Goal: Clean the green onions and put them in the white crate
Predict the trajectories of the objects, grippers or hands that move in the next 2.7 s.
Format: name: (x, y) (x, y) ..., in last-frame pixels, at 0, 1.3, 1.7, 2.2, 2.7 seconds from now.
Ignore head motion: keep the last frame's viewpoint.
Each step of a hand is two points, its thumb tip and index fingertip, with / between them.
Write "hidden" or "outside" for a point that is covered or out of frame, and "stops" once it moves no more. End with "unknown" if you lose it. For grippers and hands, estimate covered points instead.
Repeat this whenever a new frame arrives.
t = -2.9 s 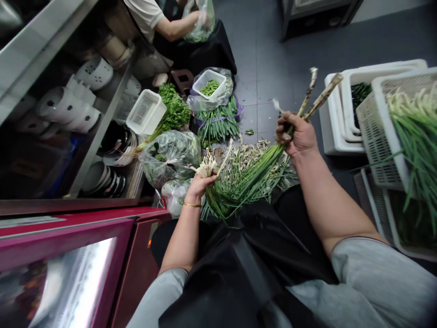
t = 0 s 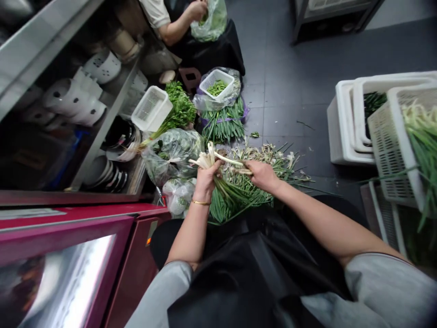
bunch of peeled green onions: (217, 179) (219, 182) (217, 181) (221, 179) (202, 182)
bunch of unpeeled green onions: (253, 175) (255, 162) (248, 169) (250, 175) (272, 169)
left hand: (222, 160)/(220, 159) (230, 170)/(226, 162) (228, 167)/(225, 164) (235, 174)/(233, 168) (207, 168)/(204, 165)
right hand: (246, 172)/(238, 165) (238, 149)/(232, 149) (229, 173)/(237, 174) (236, 180)/(243, 181) (261, 179)/(273, 177)

